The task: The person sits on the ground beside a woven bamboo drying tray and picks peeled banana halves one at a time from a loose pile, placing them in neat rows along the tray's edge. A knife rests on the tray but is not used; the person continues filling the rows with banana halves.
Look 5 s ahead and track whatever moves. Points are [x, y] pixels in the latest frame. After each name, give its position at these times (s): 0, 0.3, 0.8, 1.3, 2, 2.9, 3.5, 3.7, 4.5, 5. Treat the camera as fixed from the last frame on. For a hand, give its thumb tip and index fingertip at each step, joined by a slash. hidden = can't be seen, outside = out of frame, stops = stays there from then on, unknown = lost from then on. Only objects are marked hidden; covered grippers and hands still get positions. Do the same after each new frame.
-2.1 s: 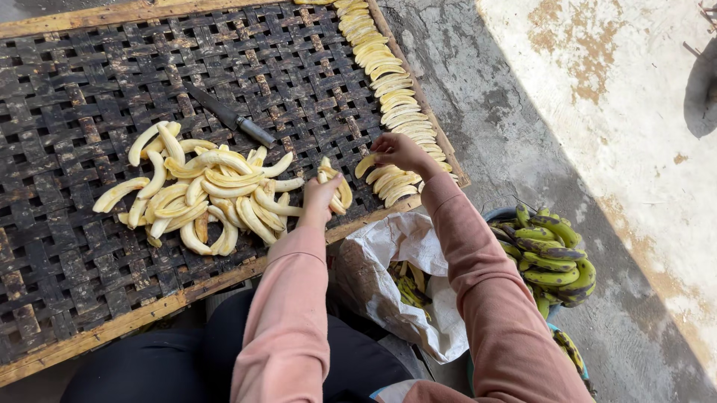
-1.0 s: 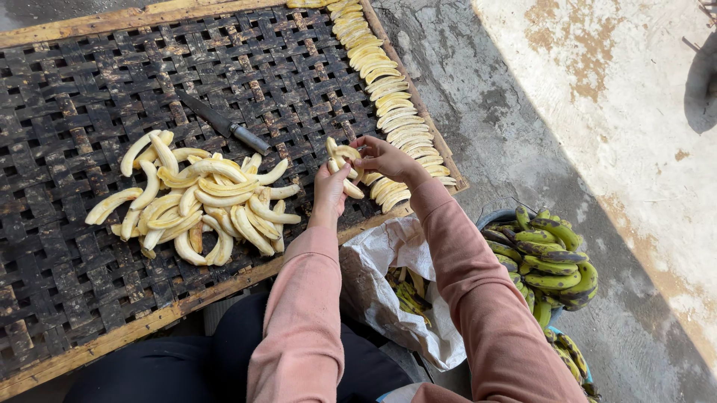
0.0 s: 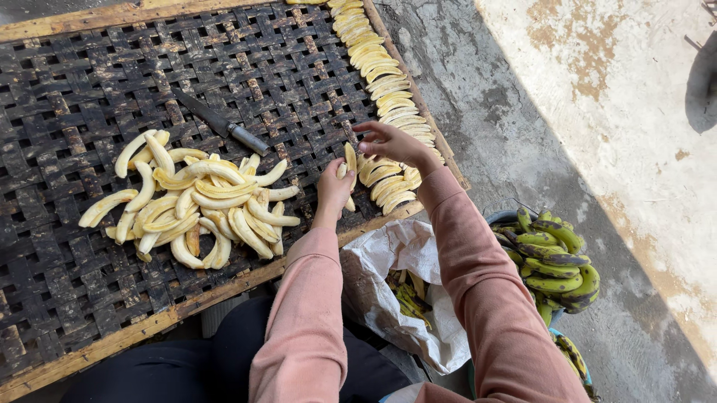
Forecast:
peeled banana half: [351, 157] [352, 139] [357, 148] [364, 145] stops
peeled banana half: [348, 200] [351, 191] [363, 168] [359, 176] [379, 120] [353, 125] [368, 132] stops
handful of peeled banana halves: hidden hidden hidden hidden hidden hidden hidden hidden [59, 244] [86, 246]
left hand: [354, 171]/[346, 160] [343, 162]/[341, 164] [343, 158]/[336, 148] [342, 172]/[336, 160] [359, 189]/[346, 173] [308, 135]/[297, 131] outside outside [50, 252]/[29, 239] [114, 265]/[87, 231]
right hand: [364, 147]/[358, 136] [351, 142]/[343, 140] [348, 137]/[347, 131] [369, 172]/[360, 171] [366, 128]/[367, 125] [354, 115]/[350, 114] [202, 264]/[205, 240] [140, 235]/[134, 203] [142, 304]/[135, 295] [136, 311]/[119, 299]

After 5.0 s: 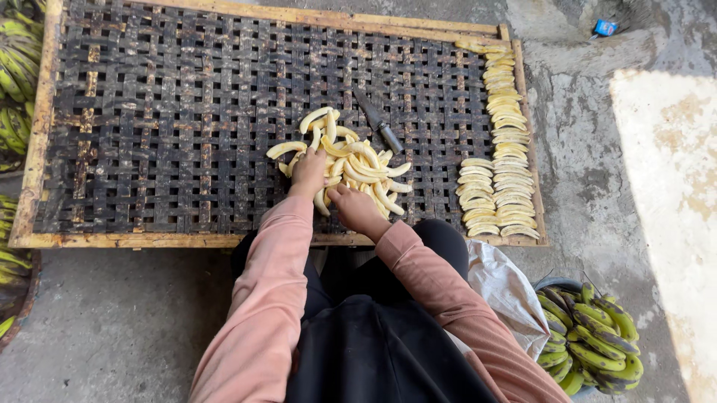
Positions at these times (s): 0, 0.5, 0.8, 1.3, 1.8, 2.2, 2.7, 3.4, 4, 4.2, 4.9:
peeled banana half: hidden [388, 108] [401, 100] [485, 119] [492, 111] [498, 105] [498, 105] hidden hidden hidden hidden
handful of peeled banana halves: [318, 163] [352, 124] [382, 117] [414, 93] [443, 94] [433, 87] [442, 92] [440, 91] hidden hidden hidden
peeled banana half: hidden hidden hidden hidden [461, 91] [490, 103] [507, 80] [507, 80] hidden hidden hidden
peeled banana half: hidden hidden hidden hidden hidden hidden hidden [330, 84] [330, 84] [330, 84] [313, 73]
left hand: [325, 179]/[322, 155] [352, 133]/[356, 123] [387, 107]/[390, 104] [419, 102]/[413, 99] [449, 95]/[446, 91] [423, 73]/[435, 74] [439, 87]/[447, 85] [442, 90]/[431, 78] [328, 63]/[326, 50] [303, 108]/[301, 94] [299, 118]/[288, 111]
right hand: [339, 206]/[334, 196] [396, 121]/[400, 113] [401, 108]/[405, 98] [486, 112]/[484, 109] [472, 90]/[466, 85] [501, 108]/[493, 98] [450, 89]/[445, 85] [471, 69]/[466, 68] [501, 86]/[499, 79] [438, 69]/[436, 60] [307, 77]/[305, 71]

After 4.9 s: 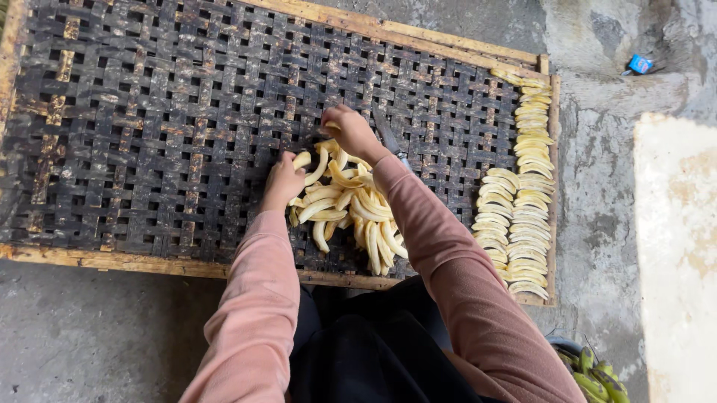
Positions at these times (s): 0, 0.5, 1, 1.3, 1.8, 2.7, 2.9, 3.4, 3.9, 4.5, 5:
peeled banana half: [332, 125] [454, 146] [532, 152] [544, 155] [544, 155] [544, 155] [544, 155] hidden hidden hidden hidden
handful of peeled banana halves: [300, 161] [325, 166] [338, 126] [403, 118] [436, 163] [426, 130] [428, 132] [406, 119] [423, 131] [422, 125] [425, 135]
peeled banana half: hidden hidden hidden hidden [471, 163] [550, 142] [550, 142] [550, 142] [550, 142] hidden hidden
peeled banana half: hidden hidden hidden hidden hidden [456, 154] [468, 147] [526, 137] [541, 128] stops
left hand: [307, 169]/[294, 157] [336, 184]/[313, 170] [348, 142]/[335, 133] [414, 135]/[406, 123] [442, 179]/[434, 163] [441, 144]/[434, 136] [442, 145]/[435, 137] [417, 129]/[413, 124] [440, 141]/[432, 136] [423, 130]/[426, 127] [434, 143]/[426, 133]
right hand: [324, 130]/[323, 122] [472, 143]/[472, 139] [530, 147]/[527, 143] [540, 136]/[542, 136] [481, 155]/[481, 154] [471, 157]/[468, 135] [454, 153]/[452, 145] [534, 133]/[536, 129] [446, 161]/[440, 154] [531, 123]/[535, 120] [452, 148]/[448, 135]

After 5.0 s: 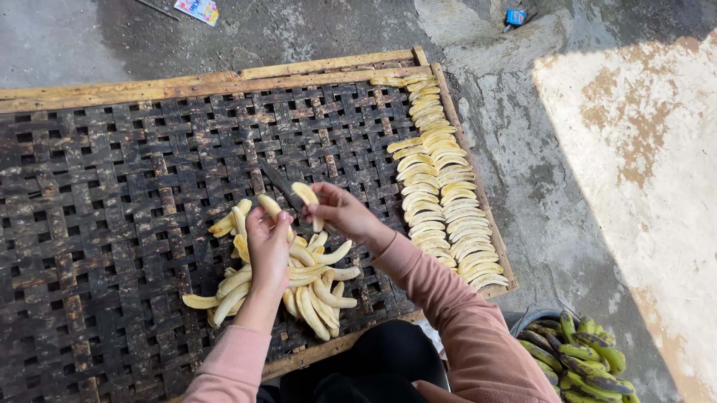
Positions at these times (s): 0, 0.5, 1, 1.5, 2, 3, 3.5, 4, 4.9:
peeled banana half: [308, 201] [390, 138] [402, 136] hidden hidden hidden hidden hidden hidden
peeled banana half: hidden hidden [307, 205] [388, 121] [396, 164] [396, 164] [396, 164] hidden hidden
peeled banana half: hidden hidden hidden hidden hidden hidden [157, 329] [395, 147] [407, 130]
peeled banana half: hidden hidden hidden hidden hidden hidden [193, 277] [240, 251] [313, 263]
left hand: [285, 214]/[273, 205] [255, 216]/[255, 200] [296, 220]/[276, 204] [173, 231]/[159, 221] [33, 346]/[8, 332] outside [139, 293]/[169, 279] [226, 261]/[227, 236] [286, 238]/[317, 235]
right hand: [312, 208]/[304, 193] [393, 129]/[391, 124] [318, 193]/[309, 189] [383, 124]/[385, 114] [214, 346]/[193, 306] [148, 346]/[164, 324] [156, 358]/[151, 337] [397, 140]/[398, 135] [317, 264]/[300, 255]

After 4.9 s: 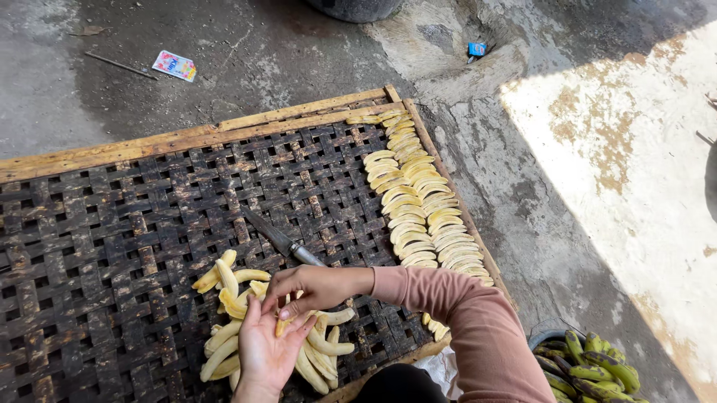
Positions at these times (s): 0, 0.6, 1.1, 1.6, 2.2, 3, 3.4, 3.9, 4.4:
peeled banana half: [285, 320] [371, 157] [371, 157] hidden hidden hidden hidden hidden hidden
peeled banana half: hidden hidden [277, 299] [358, 148] [367, 153] [387, 173] [387, 173] [387, 173] hidden
peeled banana half: hidden hidden hidden hidden hidden hidden hidden [213, 348] [356, 185]
left hand: [249, 295]/[286, 287] [198, 303]/[227, 287] [181, 318]/[201, 302] [159, 322]/[179, 308] [129, 330]/[146, 317] [187, 379]/[172, 360] [244, 399]/[228, 382] [184, 356]/[175, 330] [212, 306]/[208, 286]
right hand: [285, 324]/[265, 315] [286, 258]/[280, 255] [285, 312]/[285, 294] [354, 146]/[351, 144] [375, 144]/[371, 141] [317, 247]/[303, 238] [248, 376]/[237, 365] [221, 362]/[228, 341] [355, 174]/[357, 168]

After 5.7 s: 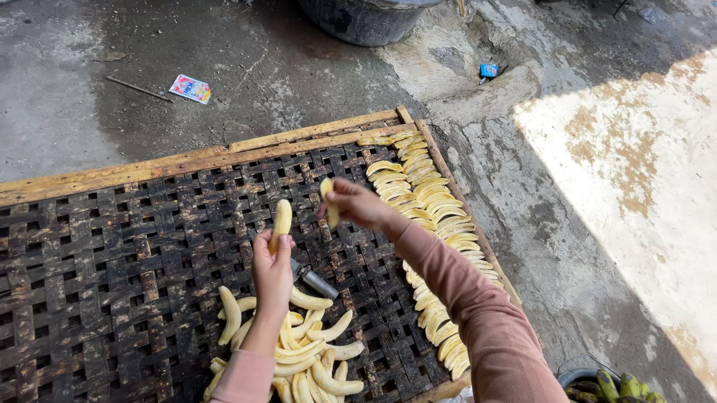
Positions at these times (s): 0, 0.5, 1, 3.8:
peeled banana half: [329, 201] [370, 161] stops
peeled banana half: [281, 223] [260, 225] [258, 227] [370, 149]
left hand: [285, 235]/[284, 234] [260, 237]/[263, 236] [259, 240]/[264, 238] unknown
right hand: [334, 193]/[325, 194] [371, 158]/[370, 154] [381, 167]/[385, 163] [371, 151]/[375, 144]

